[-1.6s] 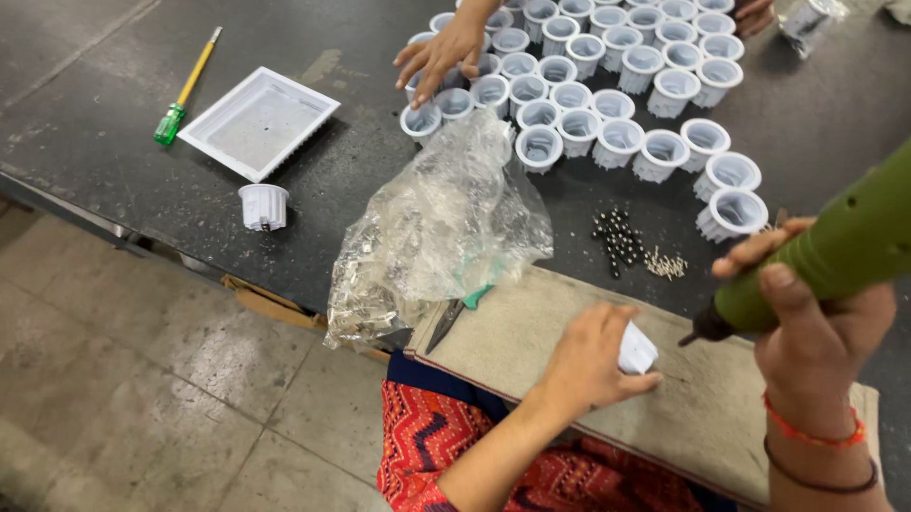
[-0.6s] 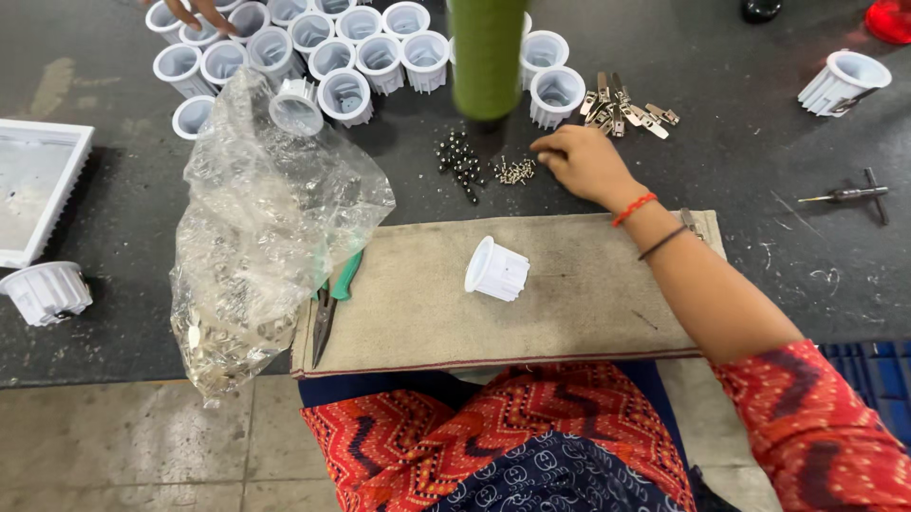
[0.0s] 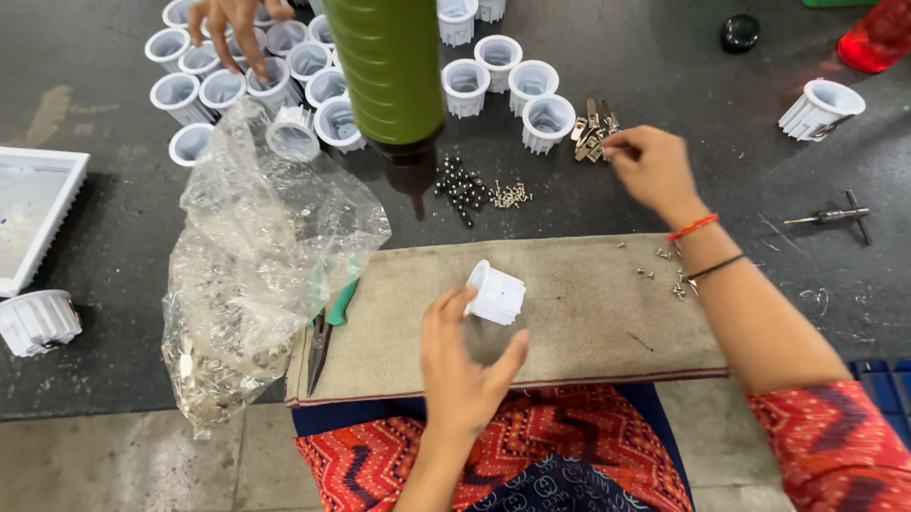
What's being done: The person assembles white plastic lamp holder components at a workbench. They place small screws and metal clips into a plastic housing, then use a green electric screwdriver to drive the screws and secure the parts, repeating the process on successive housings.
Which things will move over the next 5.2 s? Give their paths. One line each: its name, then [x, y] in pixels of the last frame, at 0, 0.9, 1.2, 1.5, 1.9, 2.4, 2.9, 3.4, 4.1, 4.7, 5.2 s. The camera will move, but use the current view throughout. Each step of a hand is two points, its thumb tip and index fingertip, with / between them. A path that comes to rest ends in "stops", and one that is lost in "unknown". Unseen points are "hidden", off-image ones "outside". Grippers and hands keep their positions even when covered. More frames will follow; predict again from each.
flat metal spring clip: [609, 148] [556, 279] [558, 275] [506, 286] [504, 286] [508, 292] [510, 294] [512, 296] [513, 290] [515, 281] [518, 289]
small silver screw: hidden hidden hidden hidden hidden hidden hidden [537, 200] [539, 272] [518, 288] [521, 291]
left hand: [519, 337]/[469, 290] [529, 311]/[489, 260] [526, 310]/[488, 257] [525, 310]/[488, 258] [526, 309]/[483, 249] [524, 297]/[500, 252] [526, 298]/[503, 253] [528, 299]/[503, 255] [531, 296]/[503, 249] [535, 306]/[503, 246] [535, 305]/[502, 251]
right hand: [597, 143]/[596, 132] [572, 298]/[573, 286] [569, 289]/[573, 274] [523, 306]/[523, 282] [518, 306]/[518, 286] [552, 232]/[547, 222] [535, 190]/[532, 183] [541, 200]/[544, 191] [545, 274]/[544, 267] [530, 297]/[524, 286] [527, 288]/[526, 281]

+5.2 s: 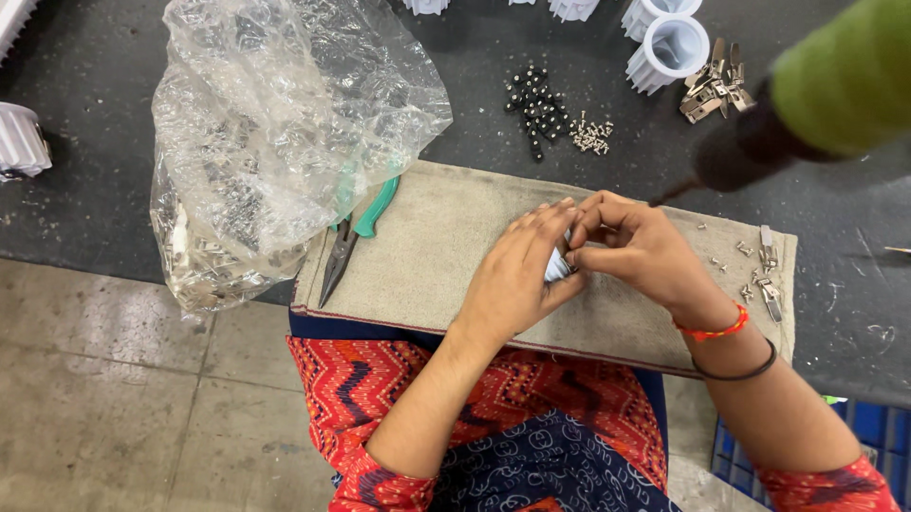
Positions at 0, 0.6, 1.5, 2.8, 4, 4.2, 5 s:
green electric screwdriver: [837, 92] [790, 51] [782, 255] outside outside outside [856, 233]
right hand: [577, 256]/[579, 249] [766, 59]/[777, 47] [758, 238]/[777, 216] [624, 256]/[652, 232] [576, 269]/[581, 254] [665, 252]/[638, 233] [788, 225]/[832, 195]

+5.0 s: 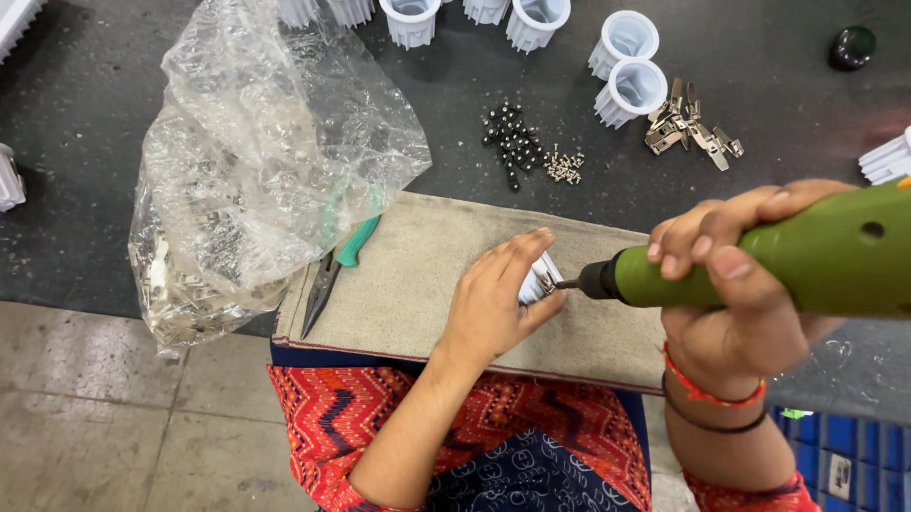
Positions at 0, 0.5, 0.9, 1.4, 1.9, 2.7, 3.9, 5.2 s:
green electric screwdriver: [790, 259] [780, 263] [773, 262] [775, 276] [786, 217] [820, 123] stops
right hand: [731, 254]/[765, 228] [727, 255]/[758, 230] [724, 253]/[758, 229] [744, 270]/[783, 227] [744, 223]/[833, 160] [561, 298]/[550, 284] [560, 303]/[547, 286] [556, 302]/[566, 287]

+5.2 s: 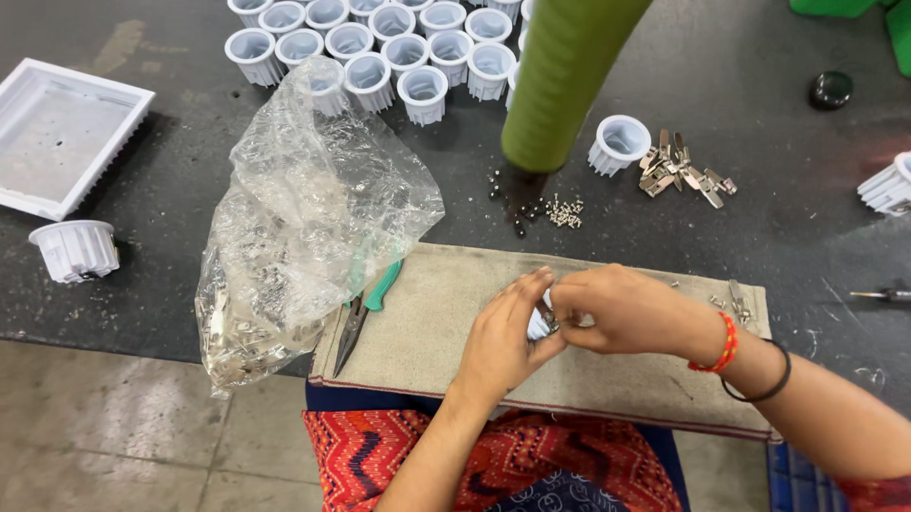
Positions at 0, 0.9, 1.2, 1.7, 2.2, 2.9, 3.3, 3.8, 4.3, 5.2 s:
green electric screwdriver: [567, 78] [567, 78] [567, 78] [567, 78] [567, 78] [752, 284] [741, 288] [715, 294] [706, 274] outside
white plastic lamp holder housing: [541, 316] [538, 314] [540, 320] [535, 313] [537, 316] [527, 307] [526, 307] [502, 269] [505, 256] [570, 353]
flat metal spring clip: [547, 313] [550, 315] [549, 316] [550, 316] [551, 317] [553, 314] [556, 314] [554, 302] [553, 300] [563, 334]
small silver screw: hidden [552, 319] [546, 315] [549, 314] [554, 322] [558, 317] [560, 314] [557, 301] [558, 297] hidden
left hand: [565, 334]/[548, 273] [564, 335]/[548, 273] [563, 340]/[549, 275] [567, 333]/[548, 271] [570, 326]/[546, 273] [571, 325]/[547, 270] [574, 324]/[550, 270] [571, 314]/[545, 257] [571, 312]/[547, 255] [575, 355]/[543, 284]
right hand: [566, 335]/[575, 319] [566, 324]/[557, 313] [572, 336]/[552, 320] [586, 338]/[554, 320] [730, 179]/[728, 153] [682, 274]/[700, 267] [674, 274]/[694, 258] [663, 280]/[689, 251] [638, 272]/[665, 239] [571, 358]/[586, 334]

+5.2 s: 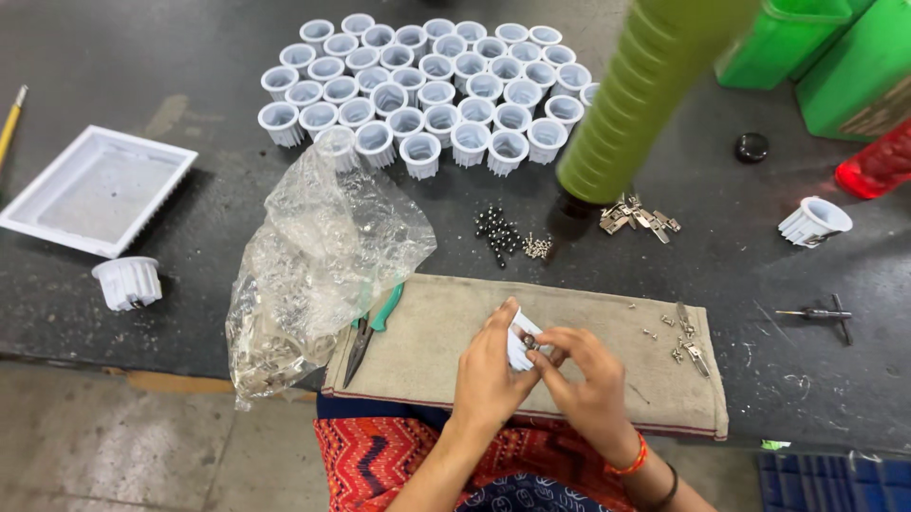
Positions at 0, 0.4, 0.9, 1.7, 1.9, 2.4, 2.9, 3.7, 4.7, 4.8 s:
green electric screwdriver: [643, 92] [643, 92] [643, 92] [643, 92] [643, 92] [643, 92] [567, 113] [666, 228] [652, 236] [641, 239]
white plastic lamp holder housing: [522, 343] [551, 335] [577, 314] [741, 170] [741, 170] [747, 172] [746, 159] stops
white plastic lamp holder housing: [470, 144] [470, 144] [470, 144] [468, 222] [468, 243] [516, 324] [521, 328] [512, 320] [502, 317] [502, 317]
flat metal spring clip: [527, 340] [530, 336] [549, 305] hidden hidden hidden hidden hidden hidden hidden
left hand: [538, 357]/[510, 300] [558, 379]/[539, 307] [512, 322]/[531, 324] [490, 142]/[481, 143] [465, 217]/[470, 237] [487, 314]/[502, 297] [532, 352]/[520, 306] [536, 343]/[518, 298] [495, 257]/[501, 249] [499, 261]/[499, 255]
right hand: [534, 359]/[543, 339] [589, 317]/[557, 291] [592, 337]/[581, 305] [697, 318]/[697, 304] [716, 258]/[714, 247] [715, 166]/[737, 160] [566, 155]/[597, 69] [548, 264]/[564, 248] [532, 274]/[551, 255] [529, 275]/[547, 256]

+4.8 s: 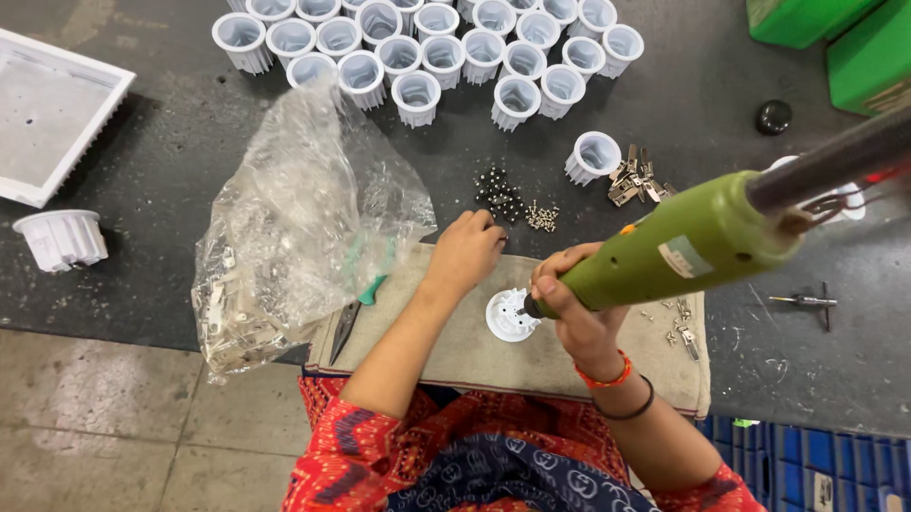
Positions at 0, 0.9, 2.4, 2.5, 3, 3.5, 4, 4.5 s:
green electric screwdriver: [666, 249] [695, 226] [717, 244] [720, 244] [715, 240] [706, 244] [731, 242] [712, 246]
small black screw: [503, 239] [515, 294] [527, 312] stops
left hand: [503, 241]/[502, 234] [513, 301]/[512, 291] [518, 321]/[519, 311] [519, 320]/[519, 310] [514, 323]/[517, 313] [511, 318]/[513, 312] [516, 326]/[518, 310] [515, 326]/[515, 315]
right hand: [546, 278]/[568, 261] [559, 270]/[583, 251] [578, 275]/[598, 261] [576, 275]/[597, 262] [573, 274]/[595, 258] [564, 273]/[584, 257] [589, 272]/[611, 258] [573, 275]/[595, 259]

